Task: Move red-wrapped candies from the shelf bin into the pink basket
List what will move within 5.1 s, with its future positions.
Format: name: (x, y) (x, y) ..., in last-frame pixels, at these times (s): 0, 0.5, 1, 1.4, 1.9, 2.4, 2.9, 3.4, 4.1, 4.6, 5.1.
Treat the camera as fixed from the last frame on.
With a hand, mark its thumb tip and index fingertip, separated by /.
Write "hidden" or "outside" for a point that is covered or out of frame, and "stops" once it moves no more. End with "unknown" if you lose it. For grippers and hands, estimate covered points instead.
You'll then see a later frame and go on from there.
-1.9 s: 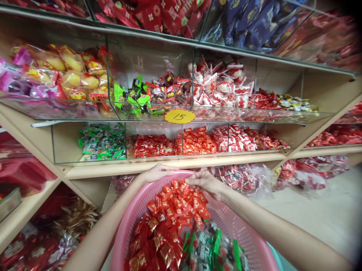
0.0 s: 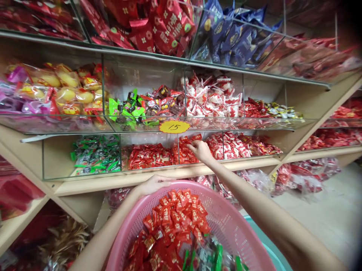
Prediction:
pink plastic basket: (188, 235) (183, 230) (184, 231) (187, 233) (192, 249) (194, 250) (196, 251) (188, 242) (184, 230) stops
red-wrapped candy: hidden hidden (183, 141) (188, 148) (185, 188) (161, 206) (157, 209) hidden hidden hidden hidden
right hand: (186, 145)/(190, 150) (178, 143)/(185, 144) (179, 144)/(181, 142) (191, 152)/(192, 149) (190, 192)/(189, 186) (164, 212)/(165, 205) (158, 212)/(162, 207) (155, 202)/(164, 199) (192, 145)/(194, 146) (189, 146)/(191, 146) (191, 139)/(189, 144)

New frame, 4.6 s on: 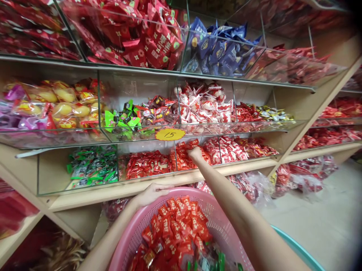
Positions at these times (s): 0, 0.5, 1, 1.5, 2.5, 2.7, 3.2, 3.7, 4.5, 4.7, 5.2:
pink plastic basket: (184, 239) (184, 241) (194, 255) (194, 259) (195, 255) (195, 256) (190, 252) (187, 244) (189, 245) (192, 250) (193, 256)
red-wrapped candy: (193, 144) (193, 143) (191, 175) (180, 205) hidden hidden hidden hidden hidden hidden hidden
red-wrapped candy: hidden hidden hidden hidden hidden hidden hidden (188, 153) (189, 156) (193, 166) (182, 200)
right hand: (187, 152)/(189, 151) (188, 145)/(187, 150) (198, 168)/(203, 175) (178, 211)/(187, 213) (167, 198)/(170, 202) (168, 198)/(168, 201) (170, 187)/(173, 189) (184, 157)/(187, 154) (187, 158)/(186, 150) (192, 169)/(188, 160) (182, 203)/(178, 191)

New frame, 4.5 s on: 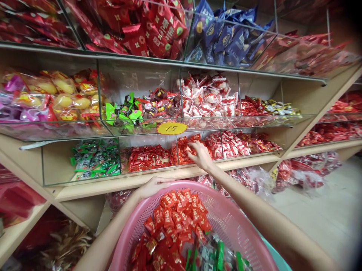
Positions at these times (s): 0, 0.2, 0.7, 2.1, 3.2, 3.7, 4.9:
pink plastic basket: (189, 235) (192, 239) (192, 244) (189, 235) (192, 243) (194, 249) (190, 238)
red-wrapped candy: (191, 151) (194, 160) (183, 193) hidden hidden hidden hidden
red-wrapped candy: hidden hidden hidden (198, 147) (195, 172) (187, 216) hidden
right hand: (188, 152)/(187, 145) (193, 163)/(189, 154) (183, 196)/(179, 184) (198, 147)/(201, 147) (201, 176)/(203, 181) (188, 219)/(190, 221) (194, 182)/(195, 186)

